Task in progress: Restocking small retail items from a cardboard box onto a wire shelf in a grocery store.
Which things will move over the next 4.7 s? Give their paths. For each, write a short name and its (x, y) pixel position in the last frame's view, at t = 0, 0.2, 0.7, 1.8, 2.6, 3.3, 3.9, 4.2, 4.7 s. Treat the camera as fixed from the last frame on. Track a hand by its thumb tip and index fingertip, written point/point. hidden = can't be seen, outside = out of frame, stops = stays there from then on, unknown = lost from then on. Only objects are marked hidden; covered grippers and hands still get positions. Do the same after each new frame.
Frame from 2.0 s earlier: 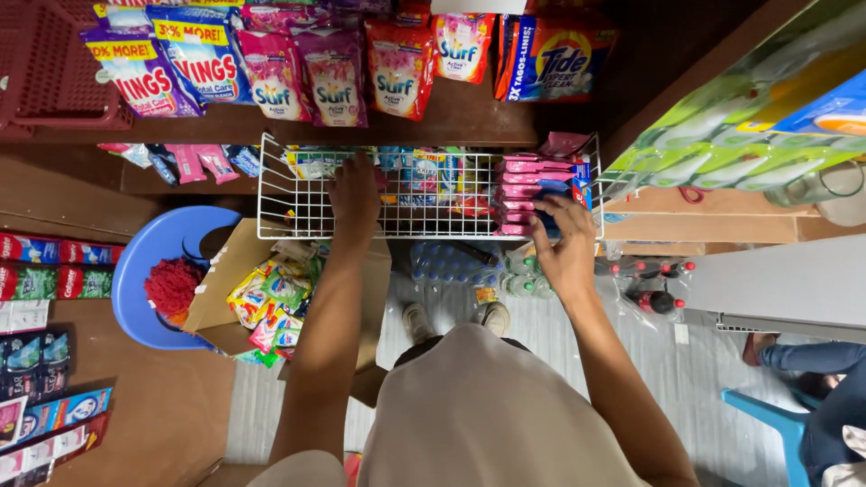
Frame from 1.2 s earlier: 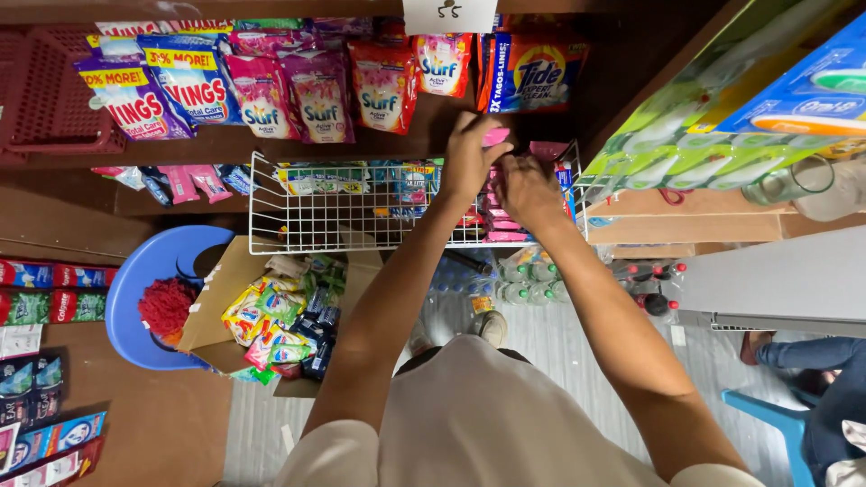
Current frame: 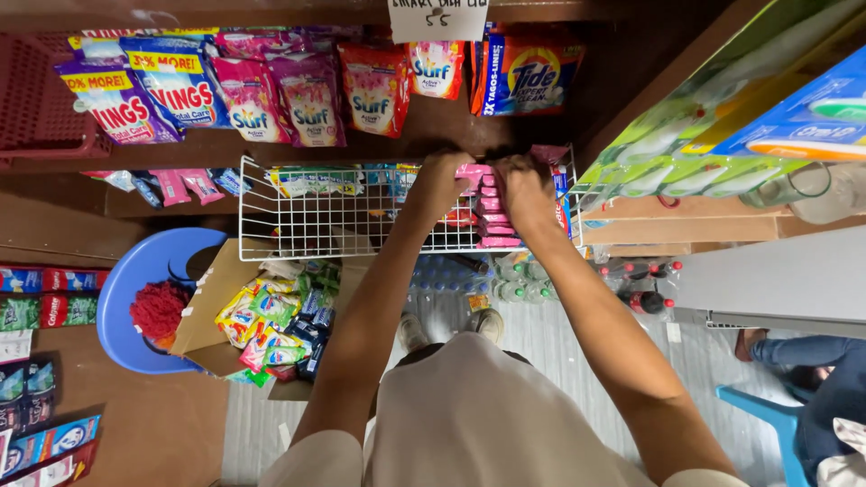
pink sachet: (472, 173) (463, 204) (475, 170) (473, 170) (466, 178) stops
left hand: (468, 183)/(472, 163) (465, 208)/(465, 189) (474, 175)/(473, 159) (466, 184)/(466, 153) (409, 210)/(395, 207) (305, 385)/(301, 383) (311, 371)/(307, 366) (312, 369)/(307, 362) (309, 329)/(307, 327)
right hand: (505, 178)/(496, 167) (495, 174)/(497, 164) (501, 175)/(494, 159) (496, 172)/(488, 150) (446, 251)/(443, 234) (369, 358)/(356, 343) (327, 362)/(316, 345) (307, 361)/(298, 344) (300, 359)/(294, 344)

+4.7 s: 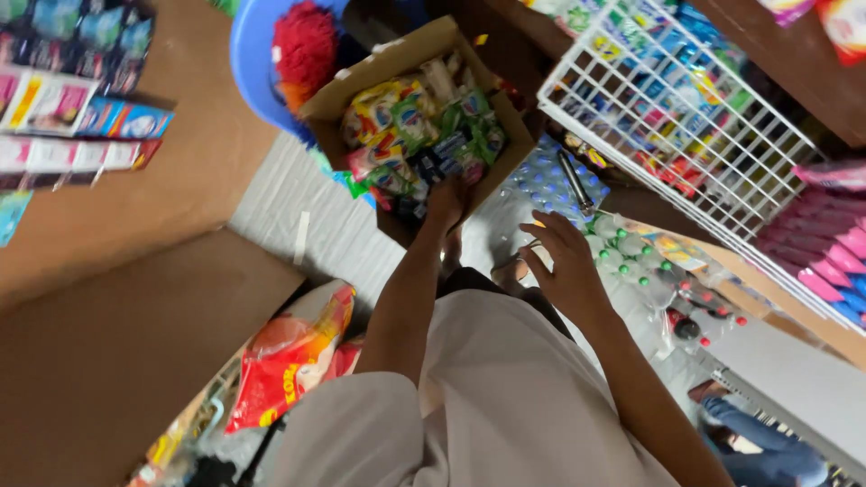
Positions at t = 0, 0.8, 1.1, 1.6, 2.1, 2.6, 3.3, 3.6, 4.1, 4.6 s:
pink sachet: (471, 169) (473, 180) (457, 189) (710, 230) (778, 187) (804, 184) (839, 197) (847, 196) (842, 192) (864, 207)
left hand: (463, 182)/(458, 177) (485, 186)/(479, 175) (471, 211)/(465, 195) (763, 278)/(776, 244) (811, 233)/(828, 187) (828, 221)/(859, 181) (846, 216)/outside (842, 211)/outside (816, 209)/outside outside
right hand: (522, 252)/(523, 230) (549, 262)/(550, 239) (562, 275)/(566, 253) (740, 342)/(741, 324) (800, 358)/(800, 340) (817, 356)/(820, 340) outside outside outside outside

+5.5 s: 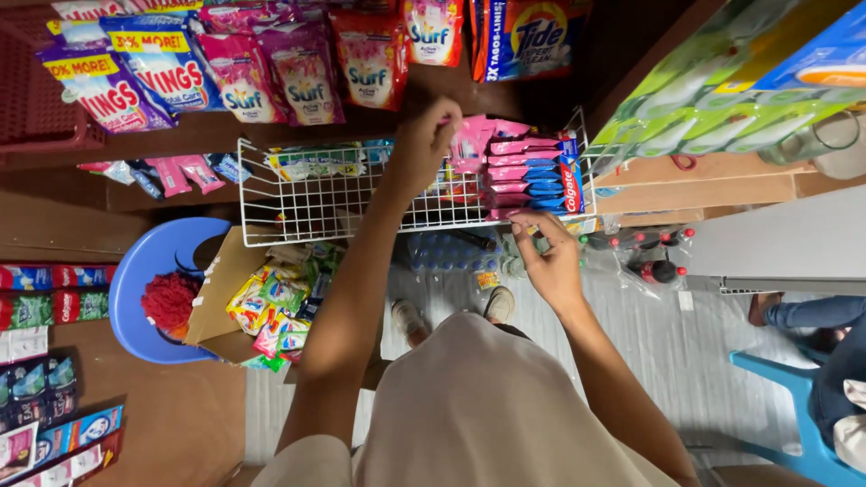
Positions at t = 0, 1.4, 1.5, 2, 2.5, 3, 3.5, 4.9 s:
pink, red and white sachet: (268, 337) (268, 337) (268, 337) (268, 337) (268, 337) (268, 337) (268, 337) (281, 360)
left hand: (456, 118)/(456, 118) (477, 175)/(453, 145) (476, 177)/(453, 145) (470, 179)/(454, 133) (471, 182)/(457, 128) (454, 191)/(426, 147) (356, 314)/(355, 333) (262, 361)/(273, 360)
right hand: (517, 227)/(515, 217) (506, 216)/(504, 206) (512, 207)/(509, 196) (505, 136)/(502, 132) (498, 141)/(500, 136) (483, 196)/(483, 179) (378, 274)/(369, 270) (323, 277)/(303, 246)

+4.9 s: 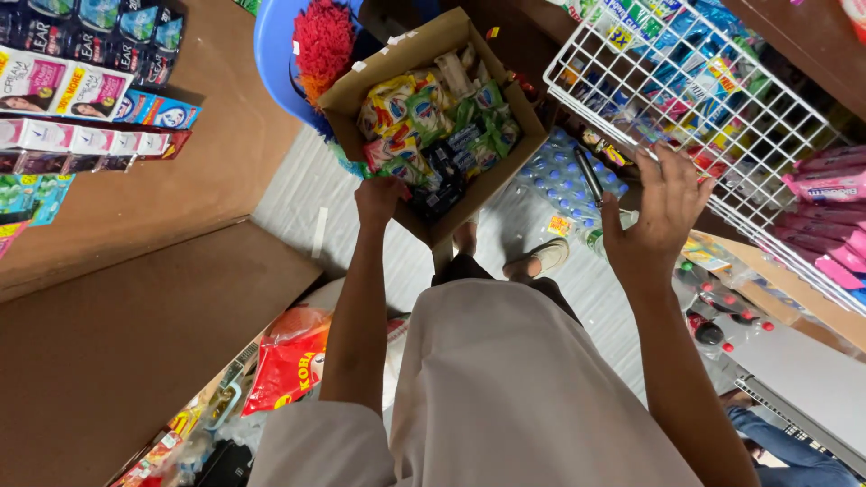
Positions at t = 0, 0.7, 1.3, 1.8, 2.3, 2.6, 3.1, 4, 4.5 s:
pink, red and white sachet: (394, 185) (458, 192) (619, 247) (737, 263) (849, 174) outside outside outside outside
left hand: (397, 185)/(405, 190) (416, 181)/(430, 180) (654, 225)/(650, 222) (778, 228)/(783, 223) (852, 192)/outside outside outside outside (813, 181)/outside
right hand: (607, 196)/(639, 154) (572, 219)/(581, 192) (628, 271)/(641, 241) (740, 290)/(764, 270) (820, 307)/outside (809, 309)/(865, 288) (802, 308)/(841, 284) (775, 297)/(801, 278) (829, 291)/(855, 278)

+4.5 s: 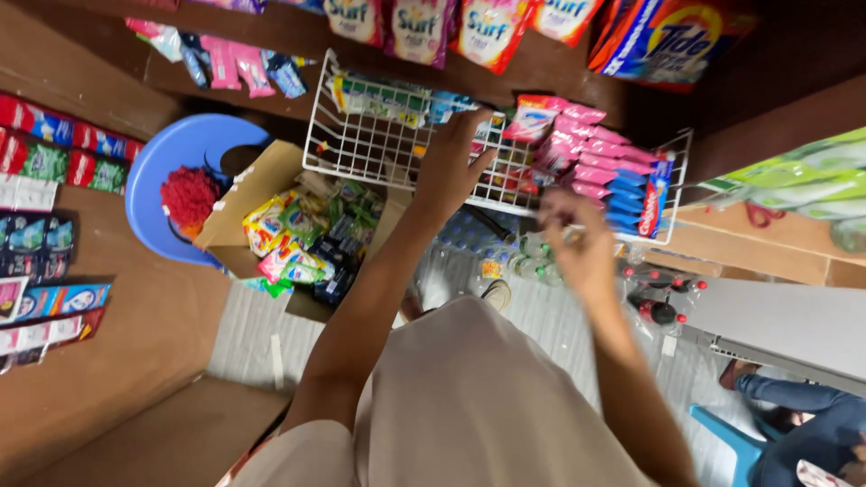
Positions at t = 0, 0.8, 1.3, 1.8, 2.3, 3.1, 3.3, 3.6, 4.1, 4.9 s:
pink sachet: (574, 127) (555, 131) (554, 130) (562, 122) stops
pink sachet: (583, 114) (559, 120) (559, 119) (568, 108) (575, 107) (575, 107) (578, 115) (580, 115) (582, 120) (579, 106)
pink, red and white sachet: (533, 118) (538, 114) (535, 113) (542, 153) (547, 161) stops
left hand: (493, 153)/(485, 113) (528, 126)/(535, 99) (523, 123)/(532, 94) (532, 164)/(549, 137) (528, 175)/(544, 143) (546, 172)/(555, 131) (547, 174)/(565, 121) (550, 177)/(566, 121) (548, 165)/(580, 104) (545, 172)/(529, 157)
right hand: (546, 218)/(550, 202) (553, 169)/(571, 112) (550, 171)/(567, 115) (562, 164)/(582, 97) (569, 175)/(592, 86) (592, 203)/(617, 171) (588, 203)/(609, 173) (591, 207)/(610, 177) (598, 213)/(615, 186) (570, 225)/(577, 207)

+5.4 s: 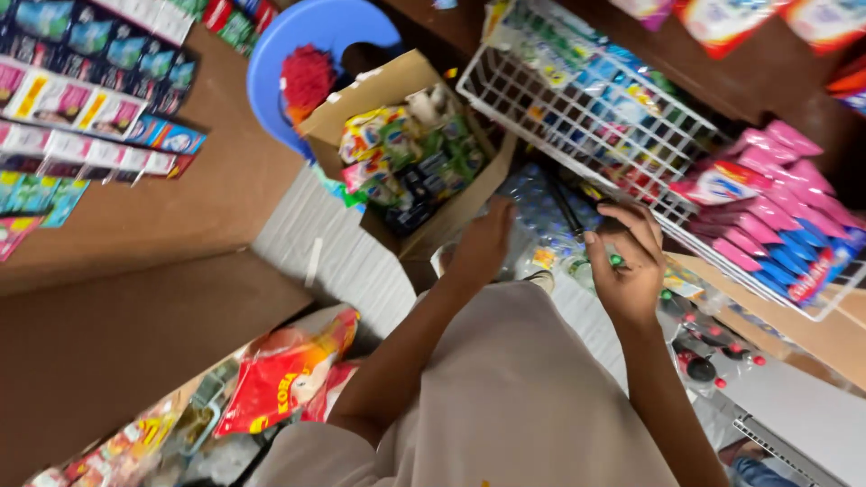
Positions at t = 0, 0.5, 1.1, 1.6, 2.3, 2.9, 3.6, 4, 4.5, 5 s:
pink, red and white sachet: (363, 173) (363, 173) (360, 154) (359, 145) (577, 212) (772, 207) (731, 183) (738, 181) (723, 192) (718, 192)
left hand: (513, 215)/(507, 210) (383, 171)/(380, 179) (371, 159)/(362, 149) (366, 150)/(352, 156) (572, 224)/(575, 197) (709, 183)/(736, 155) (688, 204)/(723, 175) (709, 205)/(746, 160) (715, 213)/(758, 130) (693, 197)/(759, 124)
right hand: (590, 232)/(598, 234) (512, 208)/(515, 198) (476, 188)/(481, 164) (467, 188)/(470, 167) (595, 207)/(585, 199) (814, 219)/(823, 208) (753, 195)/(763, 185) (750, 196)/(755, 182) (791, 210)/(825, 197) (819, 251)/(845, 242)

